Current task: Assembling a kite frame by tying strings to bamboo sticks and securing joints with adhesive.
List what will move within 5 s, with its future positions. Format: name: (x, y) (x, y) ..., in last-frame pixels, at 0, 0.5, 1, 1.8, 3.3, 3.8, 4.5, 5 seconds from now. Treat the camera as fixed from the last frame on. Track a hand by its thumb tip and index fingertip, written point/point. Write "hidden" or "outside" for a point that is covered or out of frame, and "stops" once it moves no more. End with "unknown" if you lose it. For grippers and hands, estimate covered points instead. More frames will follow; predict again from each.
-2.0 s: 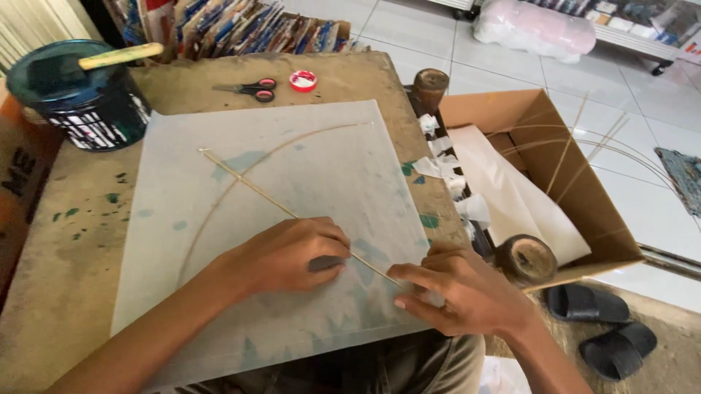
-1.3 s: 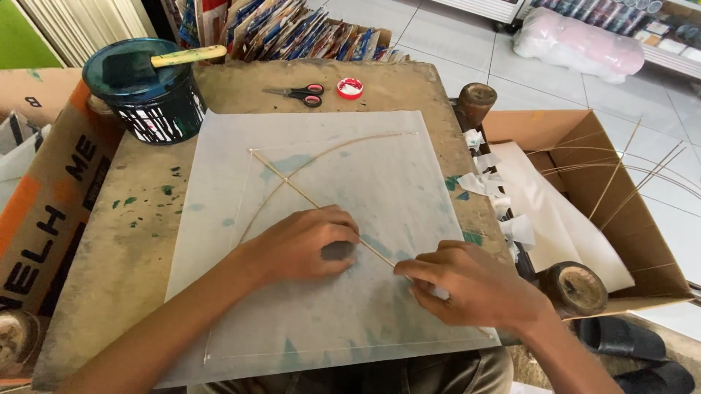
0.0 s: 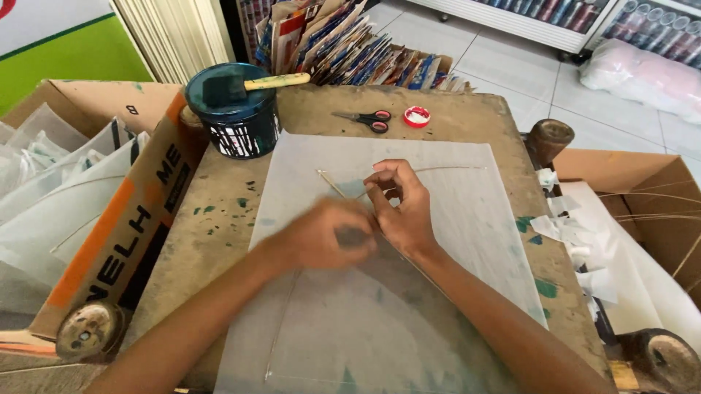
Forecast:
left hand: (373, 243)/(373, 240) (305, 170)/(306, 169) (323, 172)/(317, 171) (336, 182)/(315, 171) (275, 158)/(281, 149) (287, 153)/(295, 151) (296, 156)/(290, 144) (295, 154)/(289, 145)
right hand: (371, 186)/(372, 171) (355, 202)/(350, 190) (356, 202)/(346, 196) (342, 196)/(340, 184) (347, 195)/(343, 176) (346, 196)/(339, 180) (347, 197)/(340, 183) (347, 198)/(340, 186)

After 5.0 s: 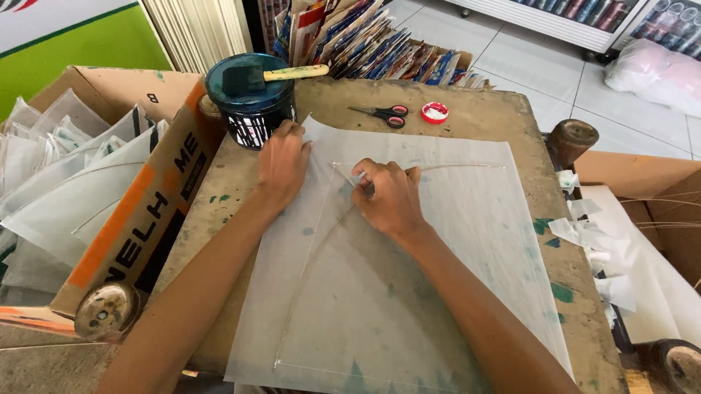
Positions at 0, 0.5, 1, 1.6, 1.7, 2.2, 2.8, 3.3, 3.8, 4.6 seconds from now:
bamboo kite frame with string: (399, 230) (397, 229) (397, 230) (396, 230) (396, 230) (396, 231) (395, 232) (395, 232) (398, 235) (413, 244)
left hand: (309, 146)/(303, 137) (309, 145)/(303, 137) (308, 146)/(303, 139) (308, 144)/(302, 137) (308, 143)/(302, 134) (361, 186)/(357, 182) (369, 208)/(353, 196) (373, 205)/(352, 200) (379, 215)/(355, 197) (436, 249)/(386, 176)
right hand: (360, 191)/(353, 179) (359, 190)/(353, 180) (359, 190)/(354, 180) (361, 191)/(350, 181) (362, 190)/(347, 180) (381, 197)/(361, 166) (376, 205)/(369, 162) (410, 245)/(406, 195) (453, 282)/(448, 227) (488, 313)/(484, 261)

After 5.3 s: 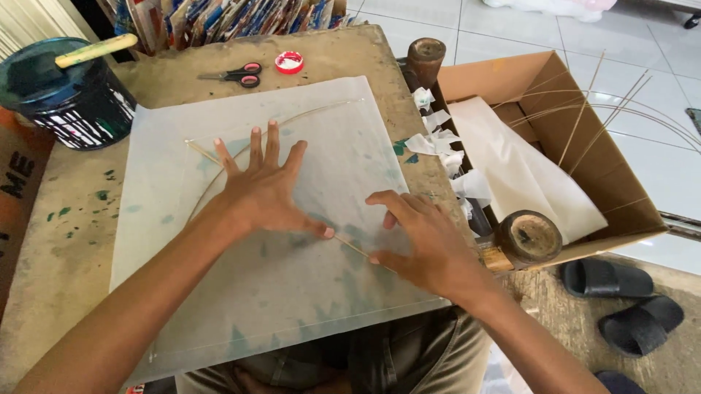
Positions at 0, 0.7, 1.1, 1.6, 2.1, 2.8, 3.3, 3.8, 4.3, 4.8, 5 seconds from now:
left hand: (341, 240)/(302, 147) (336, 239)/(321, 141) (343, 240)/(340, 144) (345, 202)/(345, 140) (336, 102)/(333, 88) (331, 106)/(341, 93) (330, 106)/(342, 102) (333, 111)/(344, 104) stops
right hand: (379, 259)/(365, 206) (431, 290)/(411, 218) (406, 258)/(382, 199) (359, 81)/(354, 66) (356, 81)/(347, 67) (358, 71)/(359, 47) (362, 79)/(363, 54) (362, 80)/(364, 55) (363, 78)/(363, 53) (365, 78)/(367, 55) (369, 70)/(368, 47)

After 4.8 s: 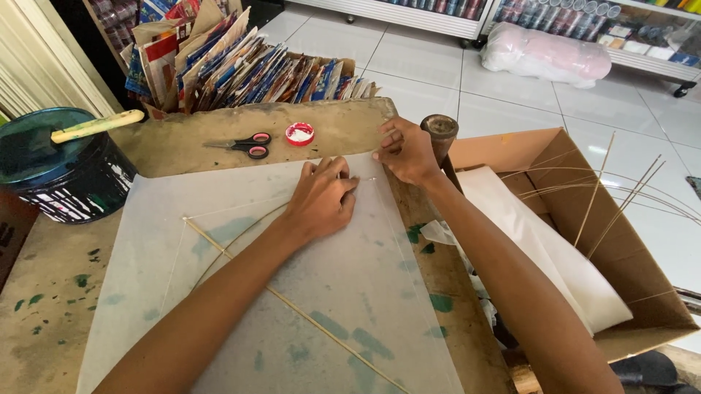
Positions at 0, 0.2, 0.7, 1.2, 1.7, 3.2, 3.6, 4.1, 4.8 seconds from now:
right hand: (378, 154)/(381, 132) (384, 149)/(383, 126) (382, 187)/(355, 155) (380, 194)/(355, 163) (386, 194)/(358, 163) (386, 192)/(359, 157) stops

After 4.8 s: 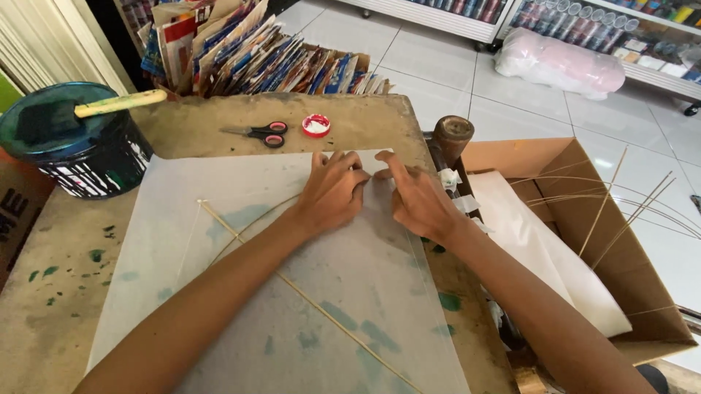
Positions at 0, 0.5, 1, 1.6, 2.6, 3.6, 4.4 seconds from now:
right hand: (398, 187)/(374, 152) (397, 189)/(371, 155) (398, 190)/(369, 161) (395, 192)/(370, 157) (397, 190)/(379, 145) (397, 198)/(380, 142) (394, 202)/(379, 145)

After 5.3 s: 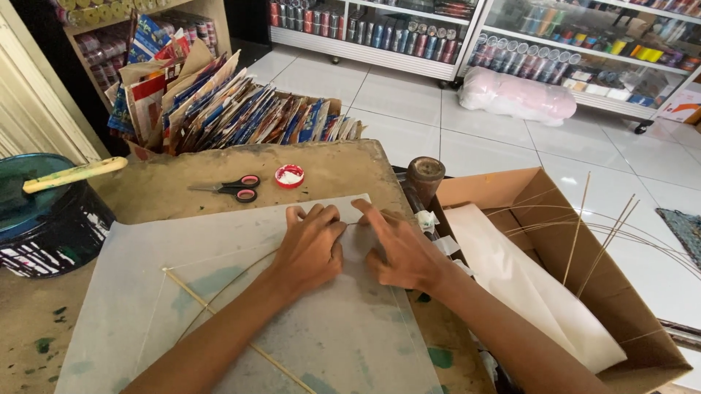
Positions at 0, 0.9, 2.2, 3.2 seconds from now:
left hand: (333, 243)/(343, 234) (331, 238)/(343, 231) (323, 229)/(347, 222) (318, 231)/(343, 216)

